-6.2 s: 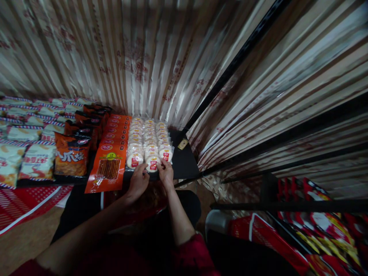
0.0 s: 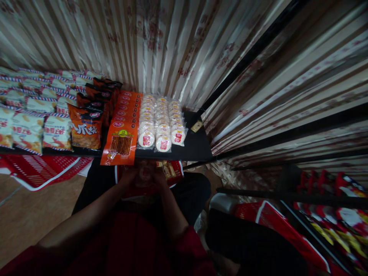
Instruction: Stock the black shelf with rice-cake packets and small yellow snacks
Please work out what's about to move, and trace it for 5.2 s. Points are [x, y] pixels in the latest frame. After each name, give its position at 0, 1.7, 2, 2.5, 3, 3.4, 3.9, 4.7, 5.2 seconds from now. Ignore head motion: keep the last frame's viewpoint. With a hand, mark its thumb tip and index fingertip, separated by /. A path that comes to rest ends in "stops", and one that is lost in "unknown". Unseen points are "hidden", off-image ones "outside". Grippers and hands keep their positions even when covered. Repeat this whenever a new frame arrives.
round white rice-cake packet with red label: hidden [152, 173] [153, 170] [156, 171] [159, 169] [157, 163] [149, 148] [147, 145] [147, 143]
left hand: [140, 173]/[142, 172] [150, 175]/[149, 170] [152, 177]/[152, 170] [155, 173]/[154, 169] [154, 171]/[154, 168] [150, 162]/[153, 159] [143, 145]/[145, 139] [140, 143]/[140, 135] [141, 143]/[141, 134]

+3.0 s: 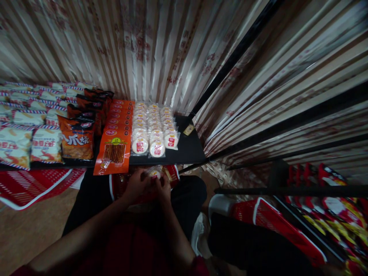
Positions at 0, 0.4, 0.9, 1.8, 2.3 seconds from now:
round white rice-cake packet with red label: [154, 175] [151, 169] [143, 154] [141, 151] [141, 150]
left hand: [149, 177]/[149, 174] [144, 168]/[147, 165] [136, 151]/[138, 145] [133, 149]/[133, 142] [134, 149]/[134, 141]
right hand: [158, 179]/[158, 174] [155, 172]/[156, 168] [149, 158]/[151, 153] [145, 162]/[149, 151] [142, 164]/[141, 155]

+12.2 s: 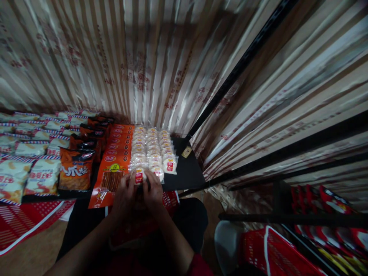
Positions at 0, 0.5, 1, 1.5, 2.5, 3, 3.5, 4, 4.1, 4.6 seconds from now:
round white rice-cake packet with red label: [139, 176] [151, 176] [177, 175] [177, 172] [173, 170] stops
left hand: [136, 185]/[135, 173] [147, 187]/[149, 176] [172, 187]/[176, 178] [170, 184]/[175, 175] [169, 185]/[171, 176] [168, 186]/[171, 177] [156, 202]/[157, 190] [157, 200]/[158, 188] stops
right hand: [146, 180]/[144, 172] [159, 181]/[156, 174] [180, 183]/[180, 176] [181, 177]/[179, 172] [176, 174]/[175, 169] [174, 174]/[178, 166] [166, 184]/[162, 179] [166, 185]/[161, 178] [165, 184]/[161, 178] [162, 185]/[157, 179]

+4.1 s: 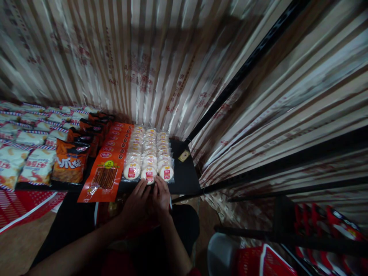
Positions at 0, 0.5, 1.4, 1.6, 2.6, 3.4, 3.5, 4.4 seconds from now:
left hand: [148, 201]/[150, 188] [149, 200]/[151, 187] [132, 176]/[135, 165] [135, 174]/[138, 163] [152, 160]/[152, 150] [145, 131]/[144, 126] [145, 130]/[144, 126] [145, 131]/[144, 131]
right hand: [157, 186]/[154, 178] [154, 186]/[149, 180] [140, 167]/[141, 157] [144, 161]/[146, 152] [163, 142]/[165, 136] [150, 131]/[152, 126] [149, 130]/[150, 126] [148, 131]/[148, 128]

